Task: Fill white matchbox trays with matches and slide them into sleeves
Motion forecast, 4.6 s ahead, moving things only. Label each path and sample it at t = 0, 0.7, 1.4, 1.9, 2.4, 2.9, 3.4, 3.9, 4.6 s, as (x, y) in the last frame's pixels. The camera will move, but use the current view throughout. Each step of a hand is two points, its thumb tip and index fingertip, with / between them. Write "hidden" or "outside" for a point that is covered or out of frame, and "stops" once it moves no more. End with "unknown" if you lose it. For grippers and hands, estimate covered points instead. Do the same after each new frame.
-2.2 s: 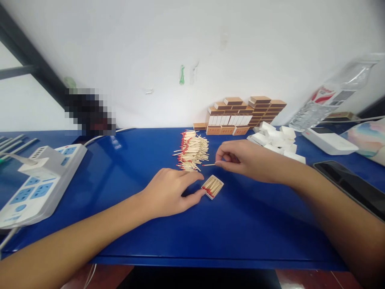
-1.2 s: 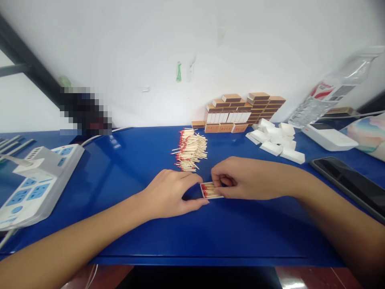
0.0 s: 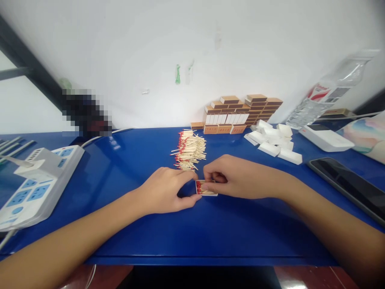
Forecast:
white matchbox tray: (207, 188) (206, 188) (202, 174) (195, 158) (196, 157) (196, 161) hidden hidden hidden
orange-brown matchbox sleeve: (256, 97) (256, 97) (255, 97) (231, 124) (213, 150) (199, 158) (180, 118) (179, 122) (183, 122)
left hand: (198, 196)/(194, 185) (197, 196)/(195, 183) (194, 184)/(191, 172) (189, 168)/(185, 156) (190, 166)/(189, 152) (195, 175)/(194, 153) (176, 129)/(173, 118) (180, 128)/(179, 120) (180, 127)/(178, 120)
right hand: (206, 189)/(222, 190) (205, 192)/(226, 191) (257, 95)/(266, 103) (239, 114)/(247, 128) (219, 147)/(232, 159) (209, 167)/(197, 147) (218, 156)/(210, 144) (214, 162)/(212, 165) (217, 163)/(214, 166)

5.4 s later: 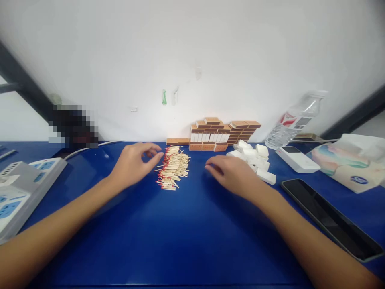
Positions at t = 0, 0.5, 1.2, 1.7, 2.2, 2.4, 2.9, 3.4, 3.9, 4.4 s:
small bunch of red-tipped matches: hidden hidden hidden hidden (177, 160) (180, 161) (173, 192) (174, 197) (176, 199) (176, 204)
left hand: (162, 155)/(161, 151) (164, 187)/(168, 181) (171, 209)/(174, 193) (172, 206)/(174, 190) (172, 205)/(175, 191) (172, 204)/(175, 190) (172, 207)/(171, 194) (170, 205)/(172, 194) (170, 205)/(172, 192) (170, 208)/(173, 197)
right hand: (210, 167)/(209, 170) (234, 157)/(239, 161) (178, 163)/(182, 164) (174, 161)/(181, 164) (177, 160)/(183, 162) (182, 162)/(186, 164) (175, 193)/(181, 200) (176, 199)/(179, 202) (182, 196)/(186, 201) (176, 202)/(178, 205)

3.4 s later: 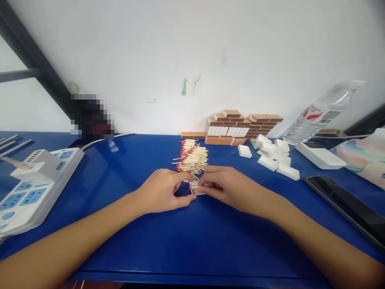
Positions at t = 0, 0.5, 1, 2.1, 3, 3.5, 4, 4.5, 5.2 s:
white matchbox tray: (199, 188) (199, 188) (200, 192) (205, 205) (203, 194) (200, 189) stops
small bunch of red-tipped matches: (197, 189) (199, 191) (200, 195) (204, 208) (202, 197) hidden hidden hidden hidden
small bunch of red-tipped matches: hidden hidden hidden hidden (199, 150) (199, 186) (200, 191) stops
left hand: (194, 196)/(193, 185) (193, 196)/(194, 184) (194, 199)/(196, 189) (196, 212)/(197, 202) (196, 201)/(196, 190) (192, 196)/(193, 185) stops
right hand: (200, 190)/(202, 194) (205, 188)/(209, 193) (201, 193)/(202, 197) (197, 152)/(200, 152) (204, 152)/(207, 156) (204, 186)/(205, 190) (205, 188)/(206, 193) (202, 192)/(208, 195) (206, 193)/(214, 197)

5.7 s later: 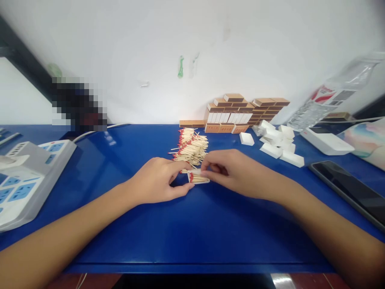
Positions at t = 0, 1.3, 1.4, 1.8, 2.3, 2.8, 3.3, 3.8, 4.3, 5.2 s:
white matchbox tray: (199, 177) (209, 197) (208, 197) (205, 190) (200, 177) (195, 169) (194, 170) (196, 174) (202, 182) (208, 197)
small bunch of red-tipped matches: hidden hidden hidden hidden (193, 149) (197, 153) (192, 168) (194, 173) hidden hidden
left hand: (190, 184)/(191, 172) (198, 207)/(199, 196) (198, 207)/(199, 194) (196, 198)/(196, 187) (191, 186)/(192, 175) (187, 176)/(187, 167) (187, 177)/(187, 167) (188, 180)/(189, 169) (193, 186)/(194, 174) (197, 206)/(197, 195)
right hand: (204, 172)/(209, 177) (194, 155)/(196, 157) (188, 152)/(191, 154) (190, 151)/(196, 157) (195, 150)/(200, 152) (202, 155)/(206, 157) (199, 168)/(198, 171) (197, 171)/(198, 174) (209, 144)/(215, 150) (198, 167)/(203, 170)

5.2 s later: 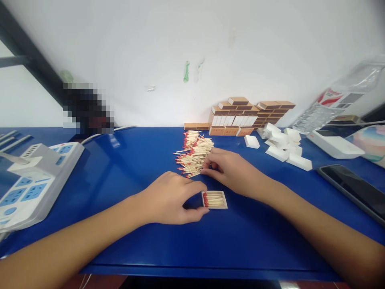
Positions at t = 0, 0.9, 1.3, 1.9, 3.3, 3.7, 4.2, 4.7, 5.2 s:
white matchbox tray: (215, 200) (218, 209) (210, 193) (206, 184) (205, 182) stops
small bunch of red-tipped matches: hidden (192, 174) (199, 173) (207, 170) (204, 180) (204, 181) hidden hidden hidden
left hand: (204, 209)/(203, 198) (206, 218)/(206, 207) (201, 202)/(200, 191) (198, 192)/(196, 183) (197, 190)/(195, 181) (197, 189)/(196, 179) stops
right hand: (204, 169)/(209, 172) (194, 176)/(198, 177) (204, 174)/(215, 176) (210, 169)/(218, 173) (208, 181)/(207, 183) (208, 183)/(212, 186) (216, 172)/(220, 169) (213, 171)/(221, 176) (213, 172)/(220, 177)

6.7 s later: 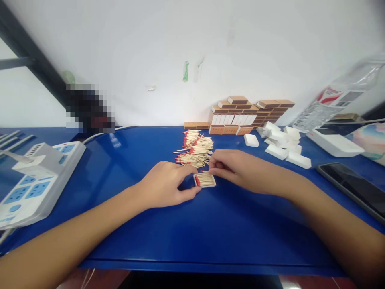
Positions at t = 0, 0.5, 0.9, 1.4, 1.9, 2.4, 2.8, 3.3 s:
white matchbox tray: (205, 181) (205, 181) (207, 182) (208, 186) (202, 164) (198, 152) (197, 152) (194, 148)
orange-brown matchbox sleeve: (285, 103) (285, 103) (285, 103) (267, 112) (246, 124) (219, 139) stops
left hand: (198, 189)/(197, 177) (197, 188)/(196, 177) (199, 189)/(200, 177) (200, 195)/(200, 184) (195, 175)/(192, 162) (192, 163)/(191, 150) (192, 162)/(191, 148) (192, 159)/(188, 144)
right hand: (210, 170)/(217, 176) (207, 177)/(213, 182) (241, 136)/(246, 140) unknown

